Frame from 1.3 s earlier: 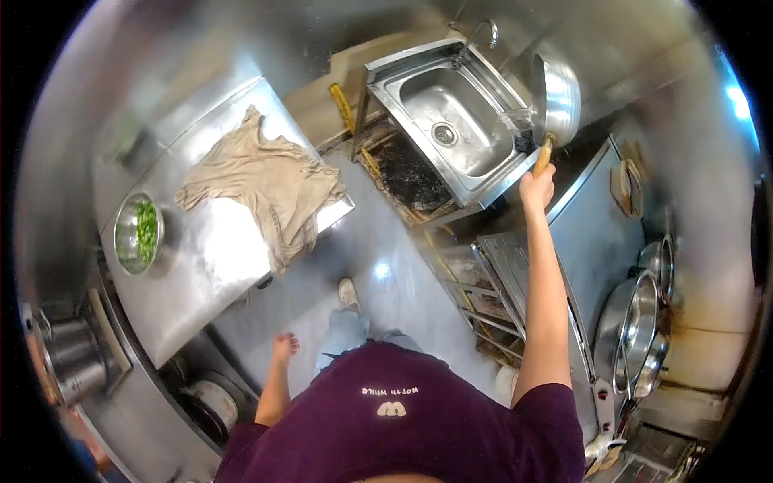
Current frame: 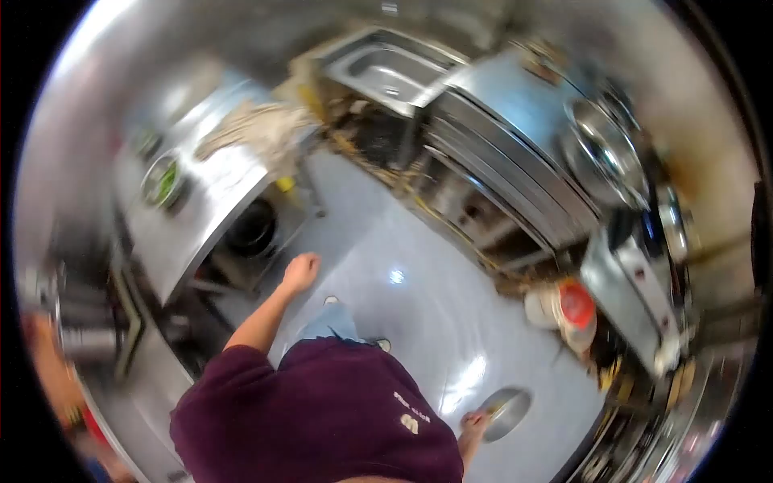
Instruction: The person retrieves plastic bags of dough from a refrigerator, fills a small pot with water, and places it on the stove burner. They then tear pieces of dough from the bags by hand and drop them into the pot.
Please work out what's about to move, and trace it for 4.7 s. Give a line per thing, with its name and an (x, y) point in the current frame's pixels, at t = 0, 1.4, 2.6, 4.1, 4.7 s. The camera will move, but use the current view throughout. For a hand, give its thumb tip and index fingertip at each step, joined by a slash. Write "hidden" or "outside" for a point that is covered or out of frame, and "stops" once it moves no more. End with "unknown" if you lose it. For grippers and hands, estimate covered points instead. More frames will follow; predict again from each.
small metal pot with wooden handle: (505, 412) (315, 286) (461, 400) (634, 467) (680, 430)
left hand: (316, 263)/(317, 262) (120, 310)/(114, 303) (301, 288)/(296, 290) (638, 414)/(635, 414) (710, 404)/(711, 401)
right hand: (475, 411)/(475, 415) (311, 313)/(313, 307) (409, 411)/(407, 417) (616, 472)/(614, 474) (663, 446)/(663, 445)

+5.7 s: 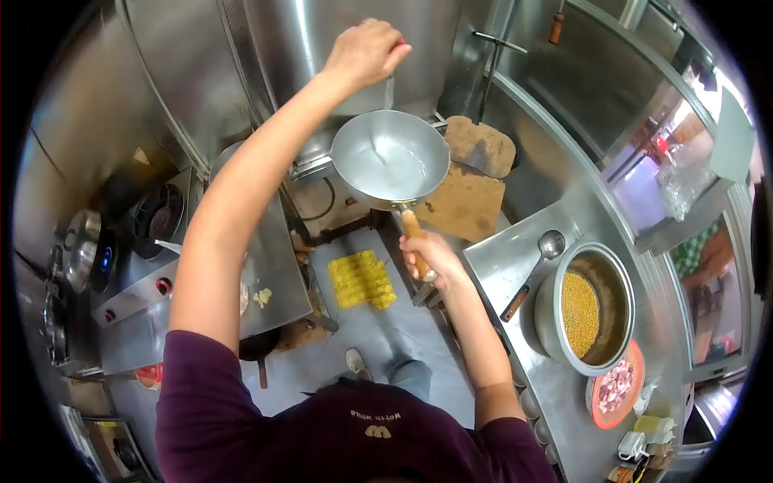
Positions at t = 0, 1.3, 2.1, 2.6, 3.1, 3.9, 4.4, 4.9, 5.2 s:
small metal pot with wooden handle: (390, 159) (403, 149) stops
left hand: (407, 50)/(394, 43) (412, 54)/(403, 53) (397, 64)/(395, 59) (393, 68)/(395, 59) (393, 65)/(394, 56) (393, 65)/(395, 57) (394, 65)/(396, 57) (394, 62)/(396, 56) (402, 62)/(400, 55)
right hand: (404, 244)/(406, 244) (434, 221)/(432, 219) stops

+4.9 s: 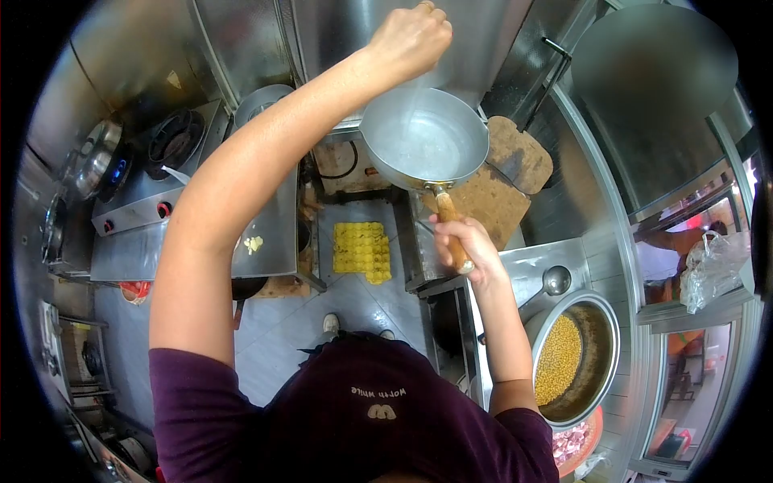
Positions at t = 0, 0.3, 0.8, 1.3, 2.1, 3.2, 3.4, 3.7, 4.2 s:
red tap handle: hidden (447, 33) (447, 30) outside (445, 26) (438, 25) (438, 25) (446, 29) (442, 9)
left hand: (432, 39)/(435, 32) (441, 40)/(440, 32) (445, 37)/(441, 29) (445, 10)/outside (426, 49)/(450, 26) (231, 296)/(236, 303) (272, 122)/(270, 113) (447, 36)/(442, 19) (441, 4)/outside
right hand: (439, 226)/(437, 220) (441, 226)/(438, 221) (441, 226)/(440, 222) (443, 228)/(439, 222) (450, 230)/(449, 228) (434, 233)/(429, 226) (434, 232)/(430, 228) (445, 239)/(445, 234) (448, 249)/(449, 241)

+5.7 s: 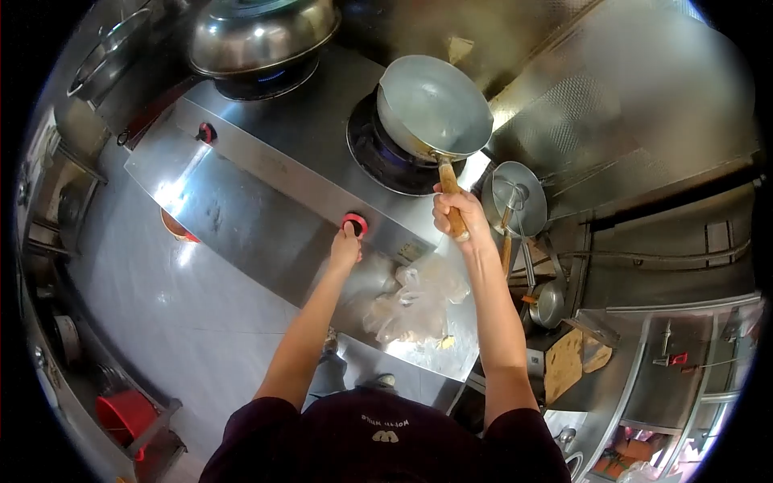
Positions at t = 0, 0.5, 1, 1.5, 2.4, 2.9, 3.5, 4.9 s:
small metal pot with wooden handle: (434, 109) (424, 117) (427, 117) (427, 117) (429, 120) (428, 118) (427, 119) (432, 134)
clear plastic bag of dough: (430, 284) (430, 284) (430, 284) (430, 284) (430, 284) (430, 284) (430, 284) (464, 288)
left hand: (349, 222)/(360, 236) (348, 222)/(357, 238) (346, 223)/(359, 234) (352, 222)/(361, 232) (344, 226)/(360, 241) (358, 224)/(359, 233) (357, 224)/(359, 233) (462, 288)/(469, 277)
right hand: (445, 197)/(438, 189) (438, 190)/(430, 190) (495, 244)/(497, 234) (447, 277)/(465, 261) (443, 216)/(459, 203) (443, 213)/(456, 198) (448, 213)/(460, 198) (497, 322)/(503, 313)

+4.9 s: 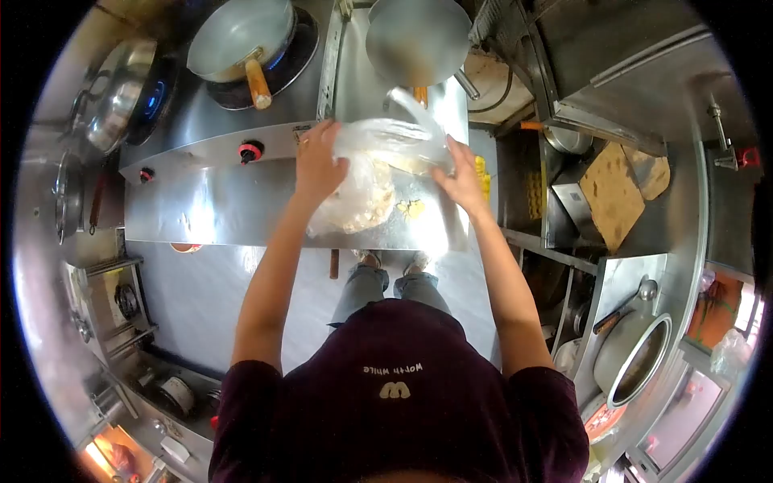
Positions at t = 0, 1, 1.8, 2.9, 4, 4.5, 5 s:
clear plastic bag of dough: (389, 141) (392, 153) (398, 156) (405, 148) (413, 142) (406, 139) (406, 139)
large torn piece of dough: hidden hidden hidden hidden (389, 141) (390, 143) (239, 8)
small torn piece of dough: hidden hidden hidden hidden hidden (427, 152) (242, 7)
left hand: (341, 144)/(339, 129) (394, 177)/(391, 176) (379, 181)/(377, 173) (374, 156)/(388, 141) (394, 120)/(404, 131) (390, 123)/(403, 134) (215, 1)/(229, 9)
right hand: (440, 161)/(445, 147) (398, 167)/(393, 162) (432, 168)/(432, 160) (435, 147)/(433, 135) (431, 136)/(434, 131) (427, 141)/(419, 141) (249, 5)/(257, 7)

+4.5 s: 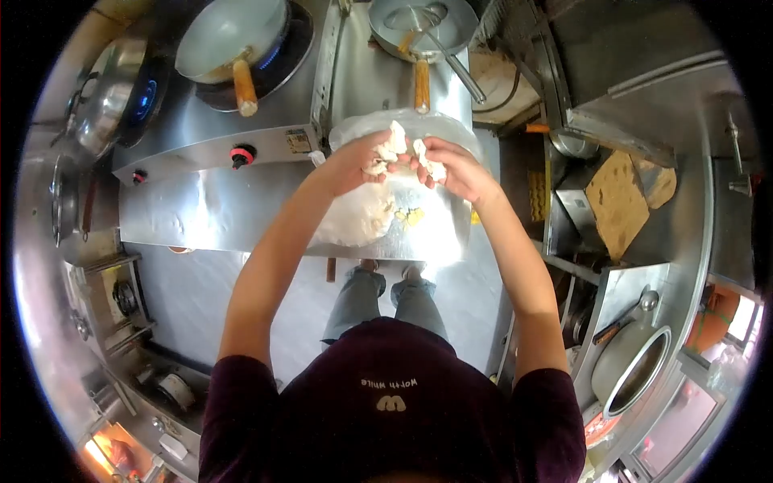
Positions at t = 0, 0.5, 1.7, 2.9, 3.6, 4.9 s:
clear plastic bag of dough: (408, 139) (408, 139) (399, 149) (393, 144) (396, 145) (398, 149)
large torn piece of dough: (389, 147) (230, 4) (229, 40) stops
small torn piece of dough: (428, 163) (222, 5) hidden hidden hidden hidden
small torn piece of dough: hidden hidden hidden hidden (416, 147) (375, 167)
left hand: (388, 131)/(403, 142) (194, 0)/(211, 8) (367, 167)/(360, 157) (358, 147)/(362, 130) (378, 133)/(375, 129) (384, 155)/(380, 159)
right hand: (428, 151)/(419, 150) (228, 3)/(238, 4) (445, 169)/(443, 138) (390, 145)/(388, 142) (405, 136)/(402, 141) (424, 158)/(418, 145)

